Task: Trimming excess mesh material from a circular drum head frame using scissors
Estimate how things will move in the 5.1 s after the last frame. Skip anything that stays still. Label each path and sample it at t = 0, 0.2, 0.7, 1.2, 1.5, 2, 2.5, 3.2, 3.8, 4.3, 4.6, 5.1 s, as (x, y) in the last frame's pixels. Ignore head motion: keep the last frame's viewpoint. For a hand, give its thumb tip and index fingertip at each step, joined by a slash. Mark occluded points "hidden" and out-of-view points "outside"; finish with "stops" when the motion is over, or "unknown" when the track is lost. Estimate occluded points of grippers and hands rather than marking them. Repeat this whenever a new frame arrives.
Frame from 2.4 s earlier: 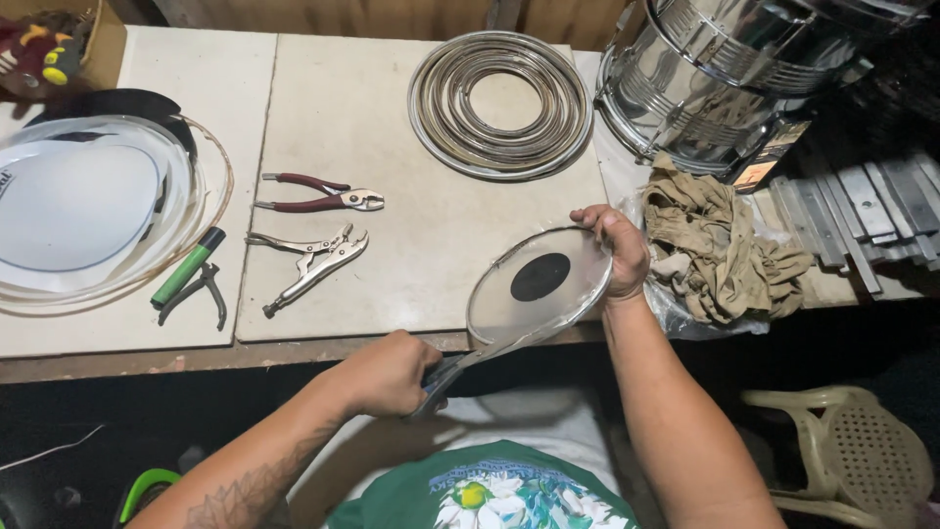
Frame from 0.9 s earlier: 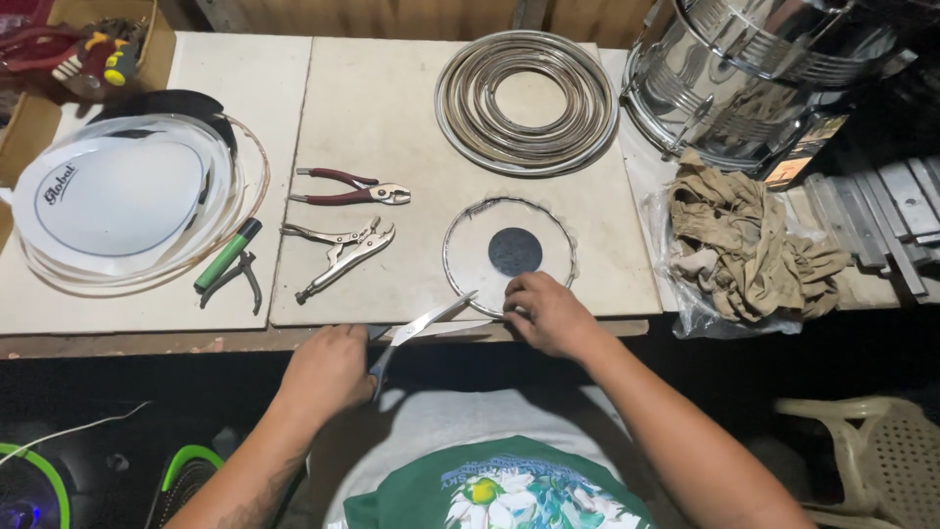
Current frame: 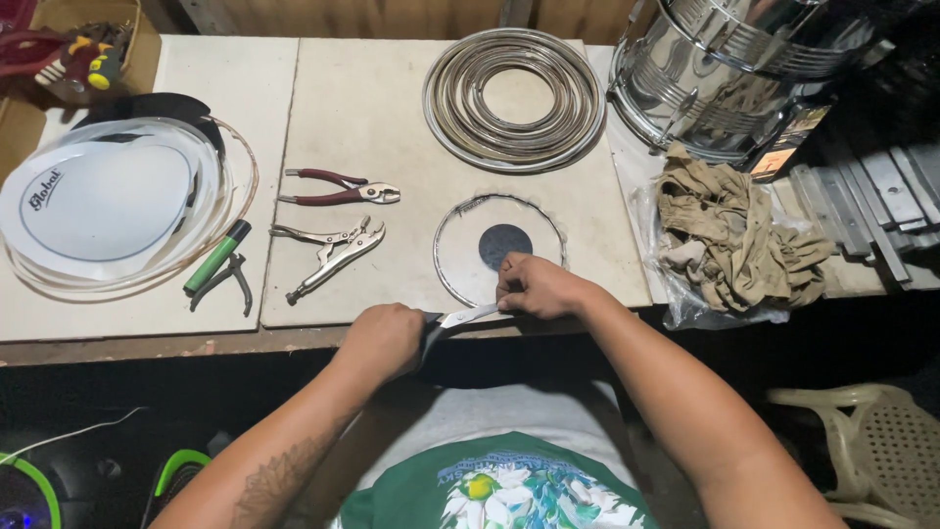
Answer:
left hand: (409, 339)/(408, 335) (414, 338)/(413, 336) (411, 335)/(412, 335) (411, 335)/(409, 337) (418, 346)/(414, 350) (417, 340)/(412, 344) (420, 349)/(420, 353) (414, 346)/(416, 347) (396, 336)/(399, 337) (397, 334)/(398, 336) stops
right hand: (499, 308)/(510, 301) (497, 308)/(509, 301) (496, 307)/(508, 301) (498, 307)/(509, 299) (499, 311)/(512, 305) (501, 309)/(510, 304) (501, 301)/(512, 297) (501, 293)/(508, 292) (503, 327)/(497, 319) (497, 300)/(500, 295) (498, 302)/(500, 298) (547, 267)/(543, 257)

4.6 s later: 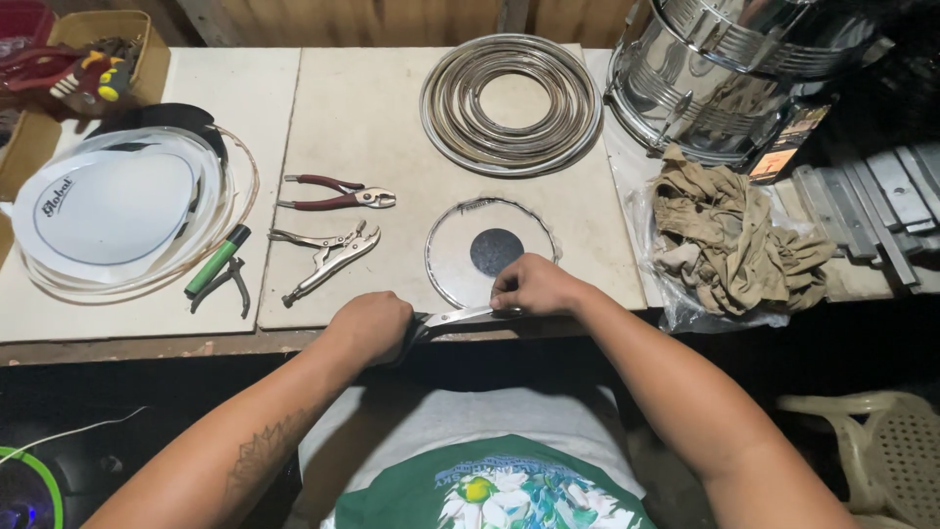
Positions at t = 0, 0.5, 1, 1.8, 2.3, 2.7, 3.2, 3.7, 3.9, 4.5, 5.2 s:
large scissors with dark handles: (438, 320) (440, 322) (380, 328) (434, 335) (383, 320) (70, 117) (347, 260) (407, 346) (421, 341) (430, 331) (437, 327)
left hand: (389, 331)/(392, 337) (396, 343)/(397, 333) (397, 373)/(375, 381) (432, 389)/(431, 365) (390, 368)/(395, 349) (110, 170)/(82, 181) (344, 313)/(346, 291) (417, 398)/(395, 395) (390, 399)/(377, 377) (387, 349)/(390, 346) (396, 336)/(396, 340)
right hand: (491, 305)/(494, 301) (539, 270)/(536, 260) (490, 379)/(483, 377) (439, 382)/(437, 382) (433, 380)/(441, 375) (467, 394)/(472, 388) (546, 328)/(548, 320) (529, 309)/(527, 284) (512, 320)/(508, 297) (512, 317)/(514, 307) (515, 317)/(521, 293)

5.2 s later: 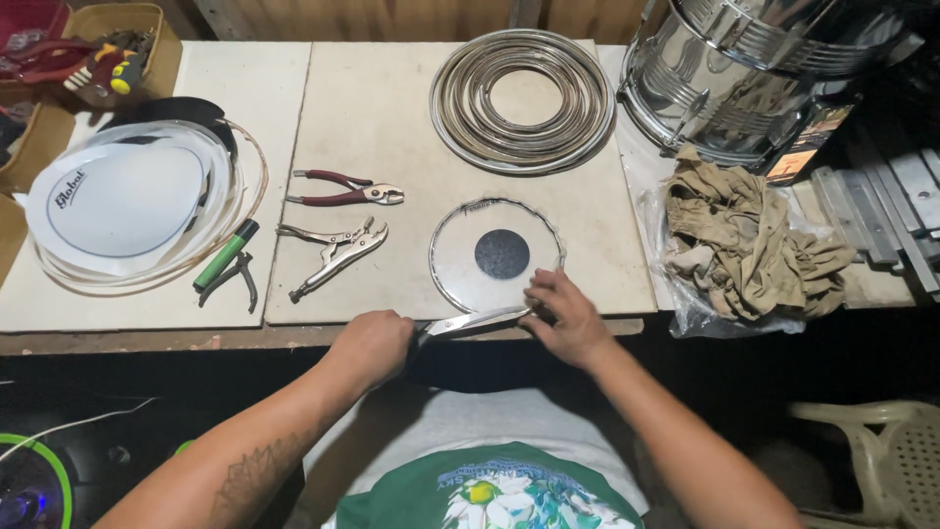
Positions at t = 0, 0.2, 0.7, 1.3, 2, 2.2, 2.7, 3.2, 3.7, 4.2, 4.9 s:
large scissors with dark handles: (441, 328) (440, 326) (453, 324) (439, 298) (484, 261) stops
left hand: (399, 336)/(399, 341) (395, 340)/(396, 343) (411, 343)/(409, 347) (435, 347)/(414, 325) (458, 309)/(449, 281) stops
right hand: (519, 319)/(526, 295) (538, 309)/(534, 296) (535, 301)/(534, 287) (514, 324)/(503, 313) (520, 323)/(520, 308) (518, 323)/(520, 310) (516, 322)/(517, 313) (519, 323)/(514, 318) (512, 322)/(511, 316) (515, 315)/(516, 311) (518, 306)/(518, 308)

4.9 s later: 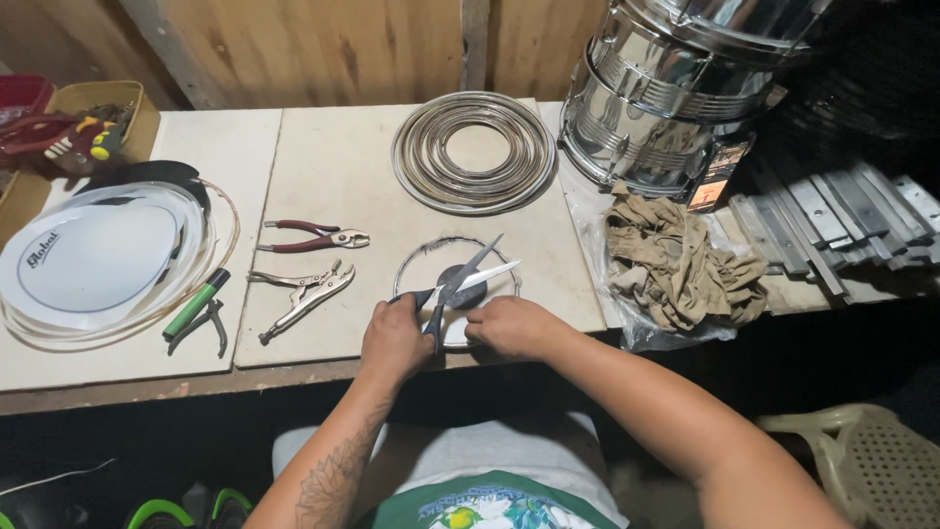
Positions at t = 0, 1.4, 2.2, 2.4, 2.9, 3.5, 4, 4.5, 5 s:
small clear drum head with black center dot: (458, 289) (456, 290) (458, 294) (461, 295) (467, 295) (460, 304) (452, 305) (448, 303) (441, 303)
large scissors with dark handles: (449, 289) (409, 322) (405, 367) (402, 375) (400, 371) (411, 372) stops
left hand: (426, 340)/(415, 317) (413, 372)/(393, 363) (398, 422)/(379, 406) (394, 427)/(374, 404) (363, 415)/(351, 405) (371, 416)/(365, 404) (367, 412)/(369, 407) (360, 420)/(360, 416) (374, 408)/(375, 398)
right hand: (478, 331)/(479, 334) (487, 345)/(486, 330) (494, 348)/(487, 330) (501, 336)/(493, 327) (500, 334)/(502, 320) (497, 338)/(490, 323) (484, 336)/(482, 298) (478, 338)/(485, 292) (469, 338)/(476, 292)

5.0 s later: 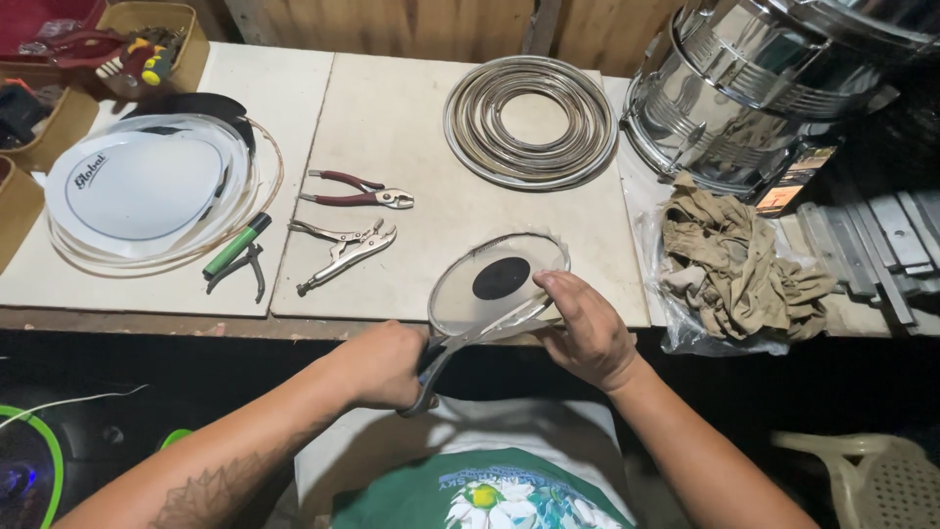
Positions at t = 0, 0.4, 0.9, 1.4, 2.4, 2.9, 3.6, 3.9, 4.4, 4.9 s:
small clear drum head with black center dot: (499, 282) (503, 280) (507, 280) (509, 282) (508, 281) (510, 280) (516, 274) (523, 276) (527, 288) (528, 291)
large scissors with dark handles: (455, 342) (457, 340) (454, 335) (445, 339) (451, 334) (455, 334) (461, 331) (438, 313) (435, 336) (440, 346)
left hand: (415, 379)/(414, 368) (406, 382)/(407, 375) (413, 376)/(413, 360) (394, 372)/(392, 367) (398, 366)/(399, 366) (401, 368)/(404, 364) (444, 381)/(420, 366) (410, 358)/(394, 341) (390, 371)/(378, 367) (399, 381)/(384, 379)
right hand: (523, 322)/(540, 275) (523, 318)/(544, 273) (528, 315)/(550, 270) (538, 314)/(554, 271) (526, 315)/(547, 270) (526, 315)/(546, 270) (539, 302)/(545, 269) (568, 286)/(578, 256) (570, 291)/(585, 262) (569, 297)/(585, 263)

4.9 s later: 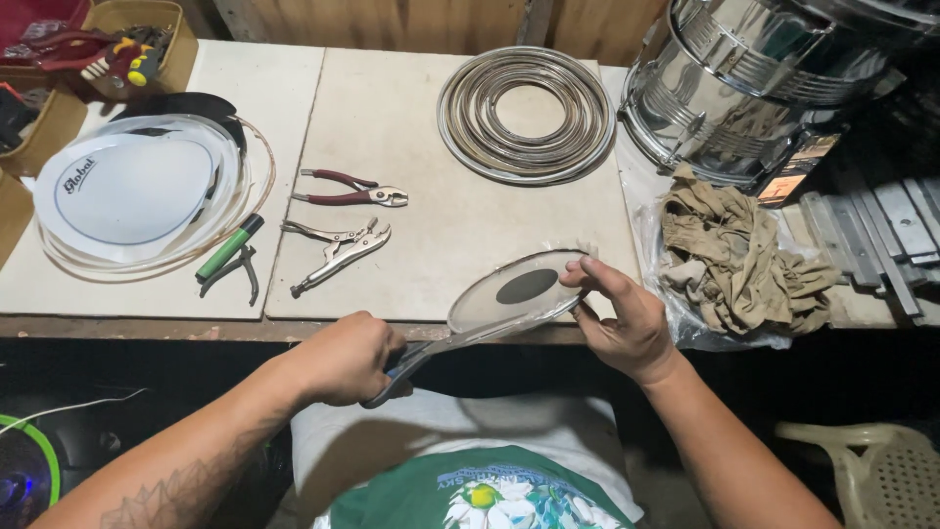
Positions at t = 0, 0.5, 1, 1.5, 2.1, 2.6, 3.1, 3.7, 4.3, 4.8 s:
small clear drum head with black center dot: (523, 289) (523, 286) (527, 277) (524, 307) (522, 314) (523, 316) (517, 323) (508, 324) (515, 316) (516, 314)
large scissors with dark handles: (435, 347) (443, 351) (419, 317) (431, 344) (427, 372) (433, 372) (434, 376) (448, 379) (450, 374) (453, 370)
left hand: (394, 383)/(379, 381) (410, 392)/(390, 388) (420, 382)/(392, 366) (422, 403)/(392, 382) (363, 406)/(366, 404) (366, 402)/(362, 399) (394, 428)/(371, 406) (391, 416)/(384, 410) stops
right hand: (565, 295)/(581, 260) (557, 299)/(572, 261) (571, 296)/(574, 281) (601, 331)/(560, 326) (591, 342)/(554, 337) (581, 334)/(562, 322) (578, 332)/(571, 330) (573, 333)/(554, 327) (568, 333)/(562, 319) (559, 331)/(557, 317)

